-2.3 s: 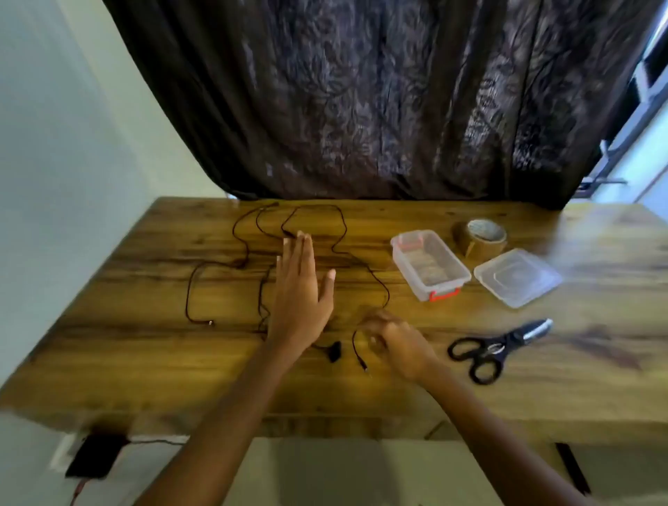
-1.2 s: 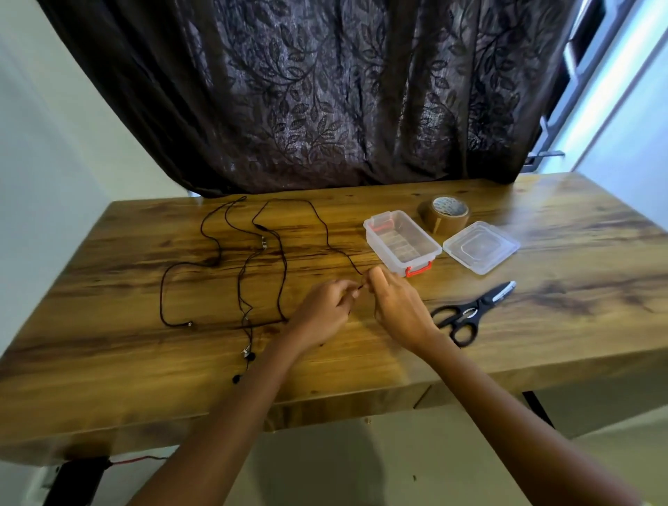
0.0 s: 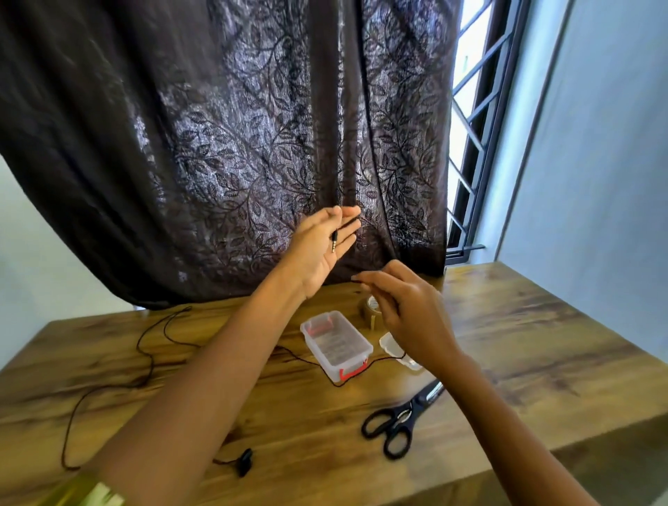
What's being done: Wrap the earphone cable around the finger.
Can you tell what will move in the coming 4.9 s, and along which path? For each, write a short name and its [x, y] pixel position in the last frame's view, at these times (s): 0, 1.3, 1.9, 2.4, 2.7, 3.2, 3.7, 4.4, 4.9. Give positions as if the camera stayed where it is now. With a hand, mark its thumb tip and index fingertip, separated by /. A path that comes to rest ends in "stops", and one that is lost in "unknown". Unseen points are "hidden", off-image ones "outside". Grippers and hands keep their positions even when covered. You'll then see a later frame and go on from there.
black wired earphones: [350, 376] [356, 385] [432, 331] [403, 317] [360, 239] [338, 233] [348, 228] [320, 211] [336, 227]
left hand: [342, 213]/[360, 215] [330, 208]/[349, 206] [355, 230]/[370, 249] [336, 199]/[357, 200] [323, 186]/[344, 181] [347, 215]/[362, 218] [352, 210]/[374, 232] [315, 182]/[339, 173] [344, 215]/[364, 208]
right hand: [367, 281]/[355, 275] [367, 305]/[353, 289] [357, 223]/[373, 212] [412, 207]/[393, 240] [377, 270]/[366, 272] [349, 254]/[346, 250] [368, 197]/[376, 196] [367, 270]/[360, 266] [337, 241]/[337, 230]

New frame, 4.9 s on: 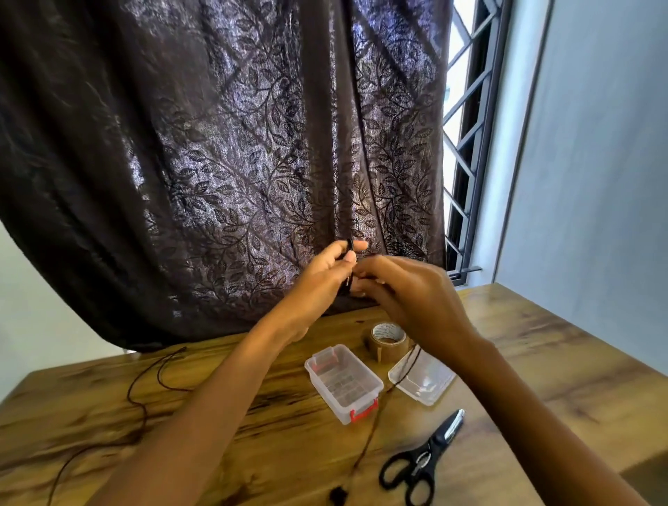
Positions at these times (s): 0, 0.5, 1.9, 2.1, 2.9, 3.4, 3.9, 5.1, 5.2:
black wired earphones: [350, 266] [361, 280] [334, 259] [355, 269] [356, 245] [326, 264] [357, 283] [349, 346] [346, 366]
left hand: [356, 253]/[377, 245] [369, 258]/[396, 289] [336, 238]/[344, 218] [355, 235]/[383, 272] [357, 226]/[384, 220] [330, 226]/[343, 236] [349, 236]/[389, 283] [342, 310]/[350, 331] [338, 335]/[349, 353]
right hand: [354, 282]/[351, 269] [390, 264]/[391, 234] [373, 277]/[352, 267] [369, 242]/[361, 241] [389, 291]/[379, 274] [381, 326]/[349, 306] [358, 262]/[365, 255] [361, 336]/[363, 328] [358, 358]/[358, 351]

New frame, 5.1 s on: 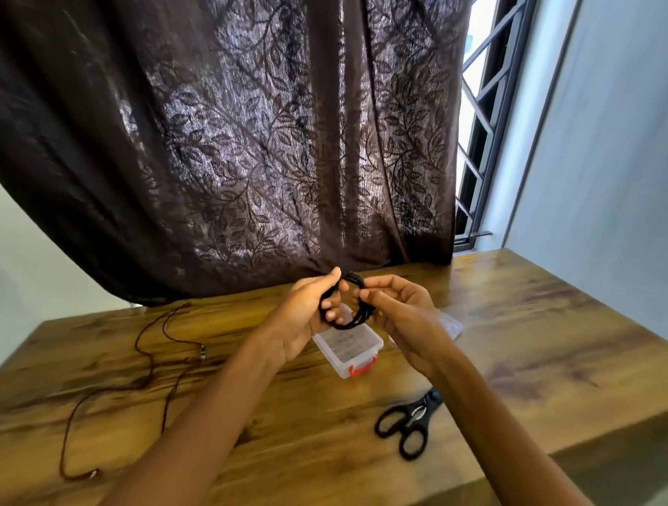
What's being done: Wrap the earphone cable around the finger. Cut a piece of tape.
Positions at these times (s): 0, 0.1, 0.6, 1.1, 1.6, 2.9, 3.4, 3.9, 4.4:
black wired earphones: [348, 303] [345, 324] [326, 413] [323, 416] stops
roll of brown tape: [387, 303] [387, 303] [387, 303] [387, 303] [387, 303] [379, 294] [340, 301] [318, 356] [338, 360]
left hand: [341, 267]/[349, 288] [338, 293]/[348, 311] [317, 397]/[322, 401] [310, 394]/[308, 387] [304, 387]/[306, 388] [327, 296]/[332, 298] [345, 312]/[336, 267] [325, 353]/[333, 313] [342, 363]/[347, 325]
right hand: [361, 294]/[362, 286] [357, 316]/[357, 309] [338, 405]/[337, 404] [338, 400]/[335, 394] [345, 397]/[345, 384] [389, 302]/[384, 294] [349, 307]/[347, 291] [324, 343]/[322, 338] [355, 320]/[354, 323]

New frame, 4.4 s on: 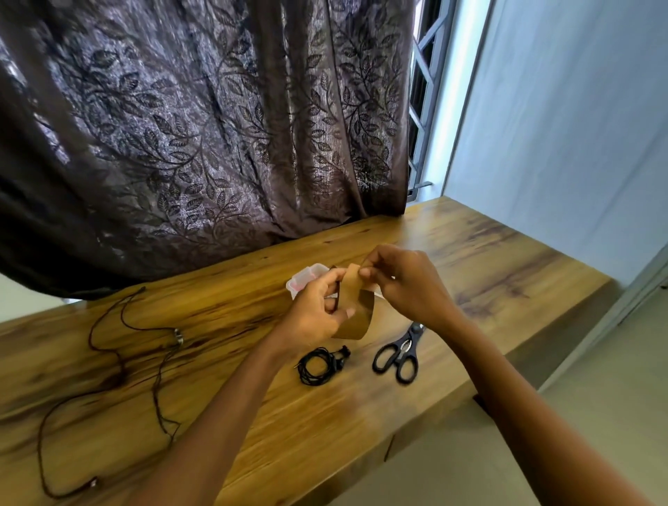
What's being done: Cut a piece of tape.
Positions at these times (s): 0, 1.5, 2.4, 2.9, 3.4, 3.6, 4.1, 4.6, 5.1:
roll of brown tape: [354, 308] [357, 307] [356, 303] [333, 259] [323, 264] [323, 267] stops
black scissors: [403, 349] [403, 349] [417, 301] [408, 236] [392, 244] [386, 242] [383, 241] stops
left hand: [356, 310]/[361, 274] [352, 257]/[357, 262] [348, 253]/[354, 261] [322, 206]/[326, 213] [316, 205]/[322, 211] [317, 208]/[322, 214] stops
right hand: [363, 269]/[363, 271] [396, 315]/[404, 326] [414, 312]/[427, 304] [414, 274]/[425, 246] [418, 281]/[421, 250] [407, 281]/[412, 243] [403, 280]/[410, 242] [404, 277]/[407, 243] [406, 267]/[412, 245]

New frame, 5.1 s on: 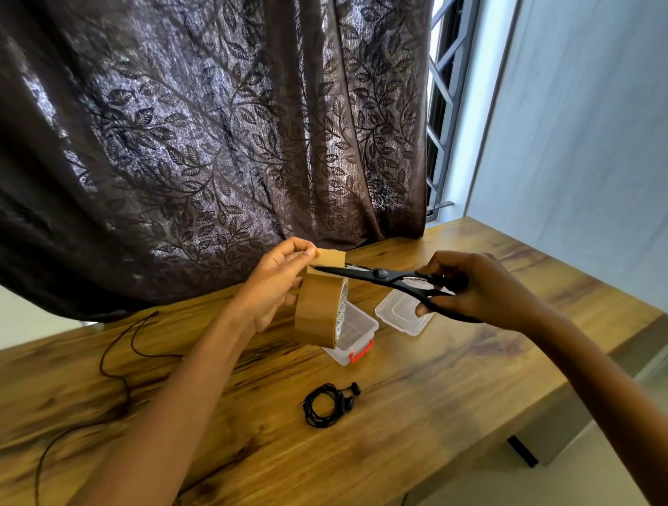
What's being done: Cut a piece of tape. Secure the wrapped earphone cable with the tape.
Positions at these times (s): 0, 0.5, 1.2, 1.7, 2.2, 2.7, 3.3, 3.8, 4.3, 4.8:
roll of brown tape: [322, 309] [325, 307] [318, 302] [308, 318] [333, 343] [343, 354] [365, 351] [393, 371] [396, 365] [398, 362]
black scissors: [388, 278] [388, 276] [386, 277] [426, 323] [421, 369] [414, 360] [440, 376] stops
piece of brown tape: hidden [328, 256] [299, 247] [296, 261] [318, 278] [330, 288] [338, 302] [328, 314] [327, 327] [334, 339]
left hand: [316, 246]/[321, 253] [316, 243]/[321, 251] [288, 241]/[296, 242] [281, 258]/[290, 262] [305, 274]/[325, 285] [317, 282]/[337, 297] [325, 297]/[342, 312] [316, 310]/[320, 309] [312, 323]/[321, 320] [322, 330]/[334, 333]
right hand: [416, 309]/[422, 286] [408, 313]/[423, 283] [402, 318]/[419, 282] [431, 343]/[443, 342] [431, 390]/[438, 389] [403, 366]/[404, 366] [378, 368]/[374, 352] [382, 387]/[380, 371] [373, 371]/[374, 355] [340, 342]/[337, 346]

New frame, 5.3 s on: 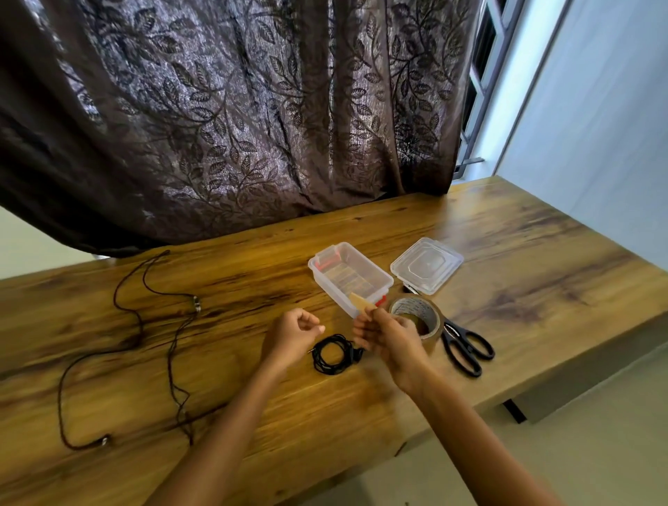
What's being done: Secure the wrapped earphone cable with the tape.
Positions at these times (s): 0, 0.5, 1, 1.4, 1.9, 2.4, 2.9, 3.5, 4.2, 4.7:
black wired earphones: [335, 354] [335, 354] [334, 352] [335, 335] [347, 295] [350, 291] [353, 289] [362, 294] [366, 296] [368, 297]
piece of brown tape: [361, 305] [352, 327] [359, 326] [368, 307] [375, 270] [370, 261] [366, 264] [370, 265] stops
left hand: [325, 324]/[320, 323] [326, 338]/[326, 332] [333, 337]/[333, 334] [335, 316]/[338, 313] [353, 279]/[357, 272] [355, 268]/[362, 261] [351, 264]/[360, 257] [356, 267]/[366, 266] [366, 277]/[360, 273] [365, 286]/[359, 277]
right hand: [368, 310]/[357, 317] [358, 333]/[343, 341] [363, 333]/[345, 341] [373, 315]/[370, 317] [376, 283]/[378, 280] [364, 282]/[366, 267] [375, 264]/[378, 251] [370, 274]/[382, 261] [362, 277]/[380, 262] [369, 280]/[392, 249]

